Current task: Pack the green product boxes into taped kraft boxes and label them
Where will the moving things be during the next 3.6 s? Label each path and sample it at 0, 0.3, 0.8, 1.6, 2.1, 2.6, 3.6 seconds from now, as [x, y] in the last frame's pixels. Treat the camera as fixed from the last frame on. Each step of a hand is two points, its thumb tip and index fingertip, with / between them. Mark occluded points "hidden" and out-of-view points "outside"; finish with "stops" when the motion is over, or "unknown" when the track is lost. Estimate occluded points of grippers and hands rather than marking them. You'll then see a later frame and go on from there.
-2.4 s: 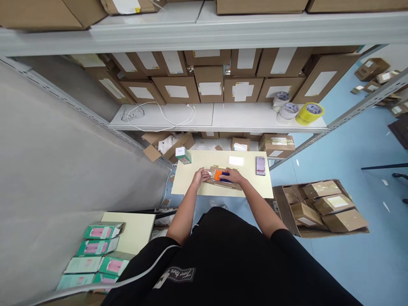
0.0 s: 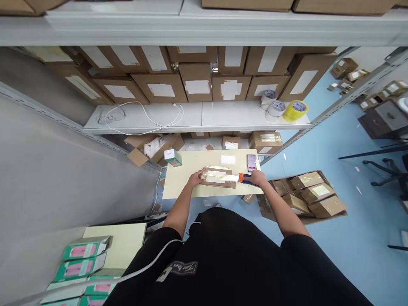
orange and blue tape dispenser: [244, 178] [239, 179] [247, 180] [250, 185] stops
left hand: [206, 181]/[205, 169] [206, 182]/[206, 170] [207, 182]/[205, 169] [205, 179]/[200, 174] [198, 174]/[193, 172] unknown
right hand: [246, 176]/[251, 175] [237, 179]/[244, 179] [245, 182]/[247, 184] [228, 180]/[231, 182] [228, 175]/[228, 175] [225, 186]/[226, 177] [226, 184]/[229, 175]

